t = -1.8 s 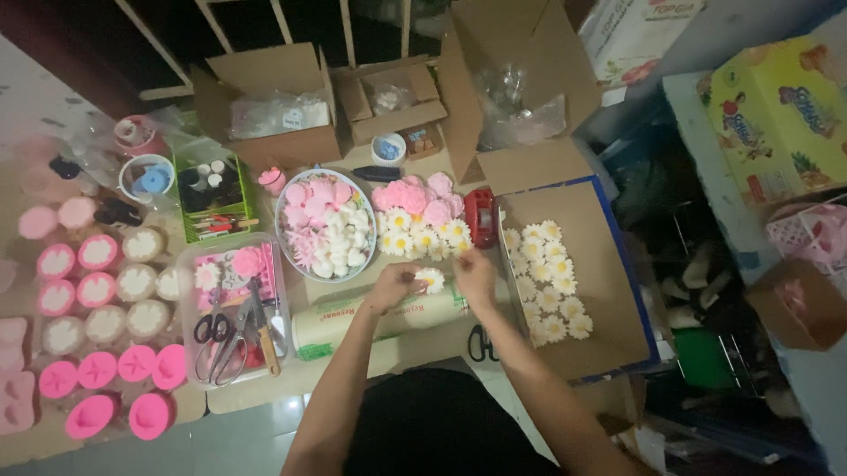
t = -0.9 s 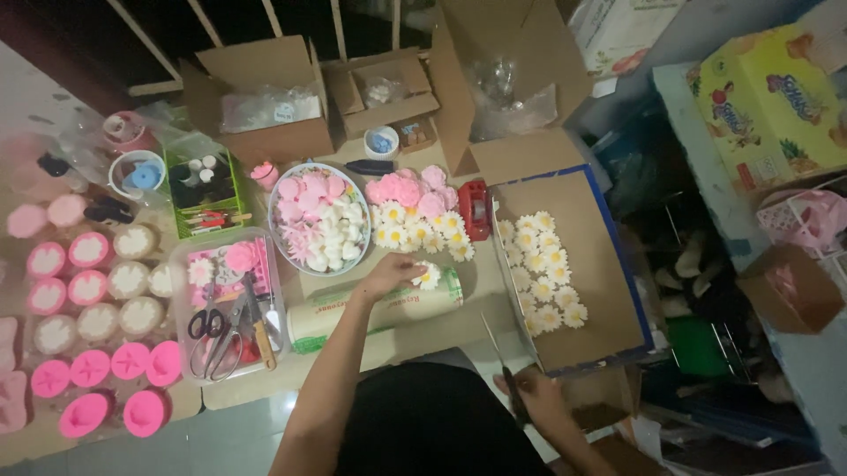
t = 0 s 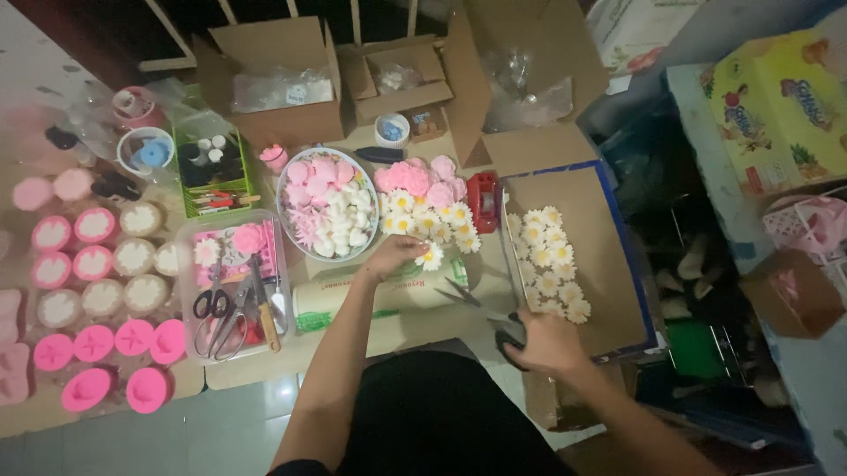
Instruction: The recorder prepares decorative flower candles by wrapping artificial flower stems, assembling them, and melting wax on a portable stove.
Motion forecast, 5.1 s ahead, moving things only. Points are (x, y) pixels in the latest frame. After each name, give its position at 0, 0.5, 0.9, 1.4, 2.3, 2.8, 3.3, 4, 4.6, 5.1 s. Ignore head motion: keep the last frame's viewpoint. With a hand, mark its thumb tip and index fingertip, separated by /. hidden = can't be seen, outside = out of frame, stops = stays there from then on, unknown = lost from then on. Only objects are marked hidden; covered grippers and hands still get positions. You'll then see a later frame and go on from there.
white daisy flower candle: (429, 257) (423, 251) (421, 248) (424, 240) (438, 207) (450, 227) (487, 246) (625, 263) (593, 232) (559, 232)
large black-handled scissors: (487, 315) (455, 320) (440, 312) (435, 307) (480, 309) stops
left hand: (426, 249)/(425, 254) (420, 242)/(419, 247) (416, 241)/(418, 243) (420, 236)/(420, 239) (419, 194)/(430, 204) (432, 210)/(443, 220) (476, 234)/(483, 244) (624, 247)/(612, 266) (583, 225)/(587, 225) (556, 232)/(555, 217)
right hand: (506, 348)/(521, 323) (473, 351)/(487, 336) (454, 341)/(469, 334) (440, 328)/(452, 333) (468, 284)/(471, 277) (467, 259)/(464, 260) (494, 255)/(488, 233) (625, 249)/(647, 218) (629, 227)/(630, 209) (587, 253)/(593, 250)

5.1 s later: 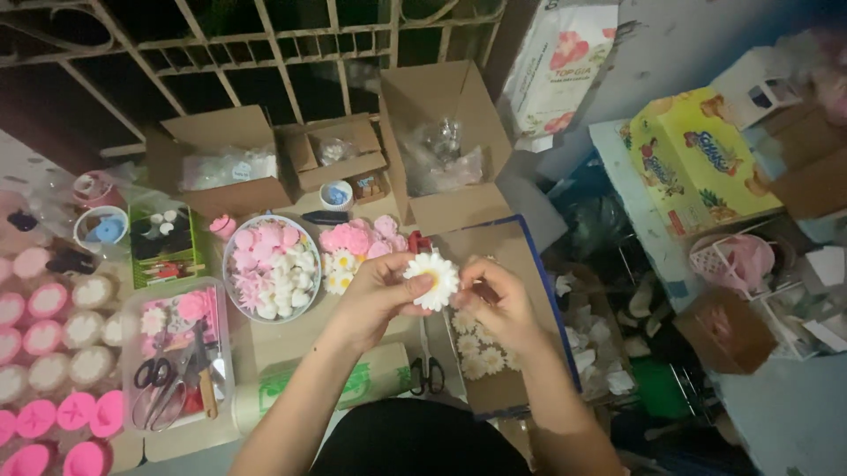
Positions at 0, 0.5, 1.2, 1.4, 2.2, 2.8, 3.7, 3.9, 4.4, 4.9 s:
white daisy flower candle: (431, 280) (440, 294) (446, 295) (456, 271) (453, 301) (460, 312) (475, 288) (487, 284) hidden hidden
left hand: (426, 280)/(432, 268) (435, 296)/(447, 279) (451, 311)/(445, 245) (458, 289)/(448, 246) (457, 317)/(458, 293) (459, 325)/(465, 284) (475, 290)/(457, 269) (415, 275)/(407, 268) (265, 465)/(265, 468) (275, 407)/(253, 403)
right hand: (455, 298)/(465, 295) (452, 297)/(452, 281) (461, 317)/(458, 291) (459, 293)/(458, 281) (480, 281)/(494, 278) (476, 301)/(466, 284) (471, 312)/(477, 269) (476, 292)/(492, 267) (477, 316)/(473, 296) (462, 314)/(463, 306)

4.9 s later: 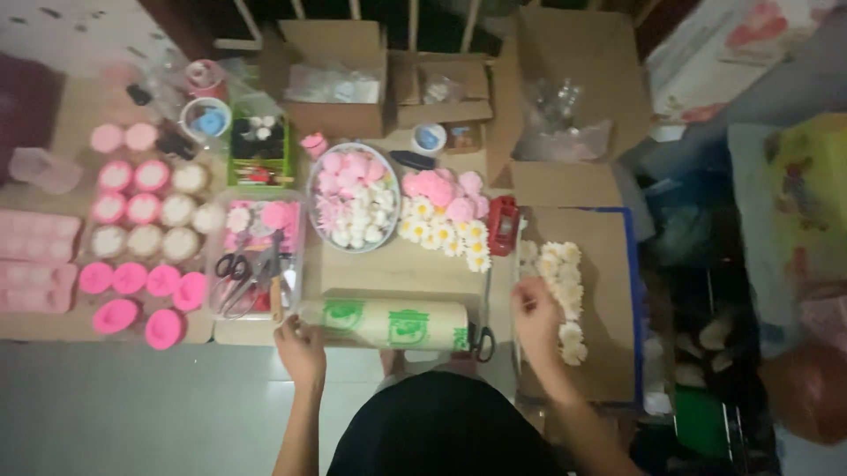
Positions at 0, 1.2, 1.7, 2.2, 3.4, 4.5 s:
roll of plastic wrap with green print: (384, 324) (362, 261) (331, 213) hidden hidden hidden
left hand: (312, 326)/(294, 316) (227, 338)/(244, 347) (98, 371)/(113, 379) outside outside outside
right hand: (515, 293)/(518, 285) (372, 264)/(393, 247) (273, 197)/(279, 188) (33, 146)/(51, 133) outside outside

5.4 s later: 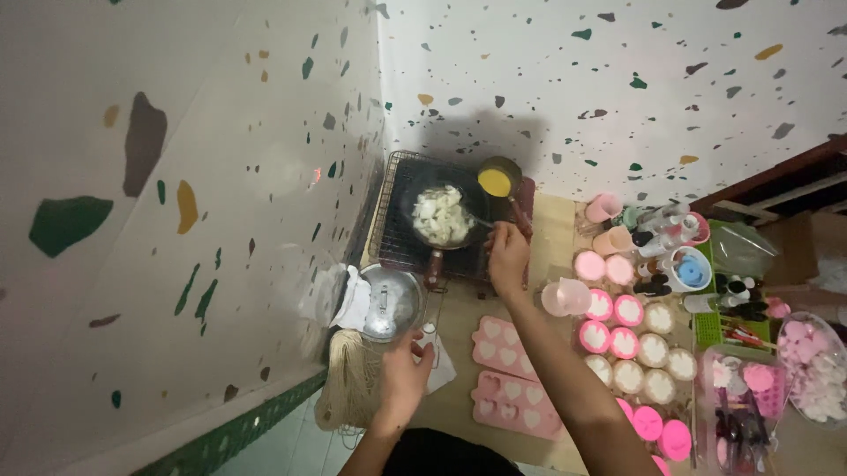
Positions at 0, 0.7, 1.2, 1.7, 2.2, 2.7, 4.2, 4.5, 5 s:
metal spoon: (476, 221) (470, 215) (474, 234) (447, 233) (476, 223) (440, 238) (483, 219) (463, 240) (453, 227)
left hand: (429, 345)/(421, 333) (432, 356)/(420, 334) (424, 357)/(415, 335) (428, 367)/(419, 345) (430, 371)/(420, 348) (430, 369)/(421, 351) (431, 375)/(422, 354) stops
right hand: (500, 225)/(494, 224) (476, 232)/(477, 226) (495, 234)/(486, 234) (461, 247)/(461, 243) (493, 237)/(492, 233) (465, 246)/(460, 242) (491, 237)/(492, 232) (487, 240)/(483, 239) (464, 238)/(464, 234)

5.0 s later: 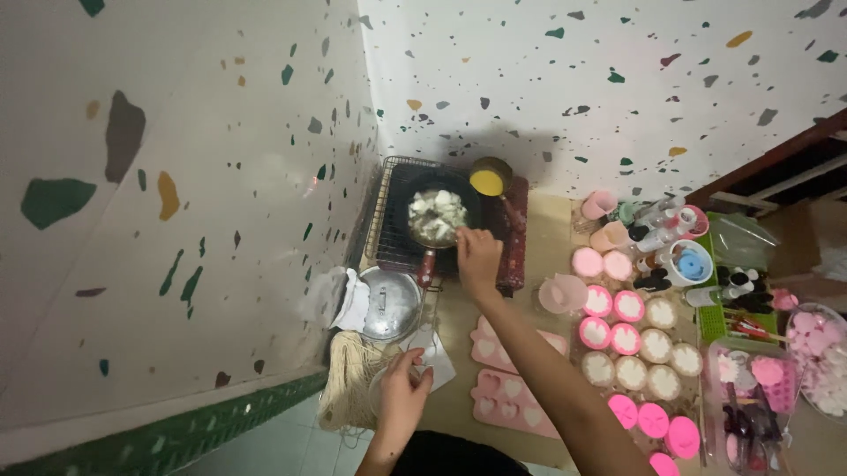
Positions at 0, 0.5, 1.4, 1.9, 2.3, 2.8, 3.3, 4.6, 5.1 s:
metal spoon: (447, 225) (470, 216) (471, 209) (452, 234) (444, 225) (467, 226) (441, 236) (446, 239) (473, 216)
left hand: (430, 372)/(422, 351) (431, 371)/(423, 350) (431, 371)/(422, 351) (431, 372)/(424, 351) (433, 372)/(426, 351) (438, 372)/(431, 351) (443, 377)/(437, 355) (445, 383)/(439, 362) (448, 383)/(441, 361)
right hand: (458, 235)/(458, 231) (488, 224)/(487, 221) (484, 222)/(483, 218) (473, 236)/(469, 236) (457, 240)/(458, 236) (486, 237)/(486, 236) (450, 250)/(450, 245) (466, 246)/(468, 243) (485, 235)/(486, 226)

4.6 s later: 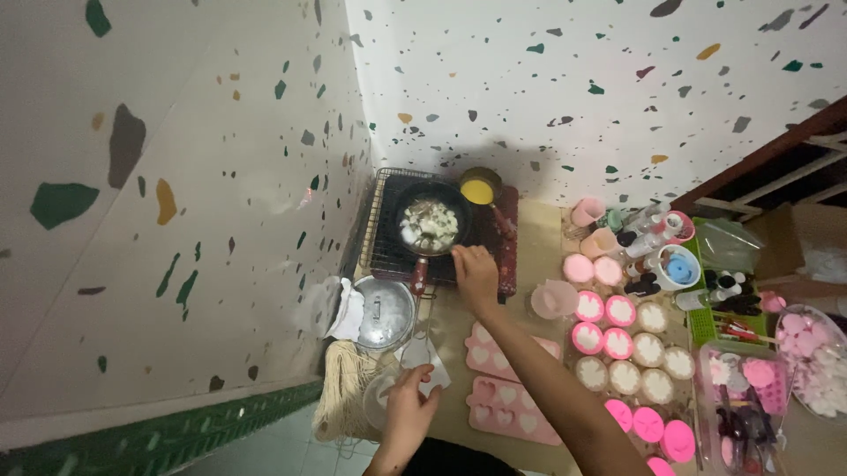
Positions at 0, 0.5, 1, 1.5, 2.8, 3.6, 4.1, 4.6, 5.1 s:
metal spoon: (435, 246) (461, 222) (453, 243) (437, 228) (439, 246) (556, 323) stops
left hand: (438, 388)/(432, 368) (441, 388)/(433, 366) (443, 392)/(436, 370) (439, 399)/(433, 375) (443, 403)/(439, 378) (480, 413)/(474, 391) (498, 423)/(496, 398) (486, 428)/(475, 405) (489, 418)/(479, 391)
right hand: (454, 252)/(456, 249) (472, 240)/(473, 231) (471, 244)/(470, 242) (448, 242)/(448, 237) (447, 268)/(449, 256) (579, 342)/(575, 343) (587, 371)/(589, 364) (571, 295)/(597, 278) (573, 287)/(596, 270)

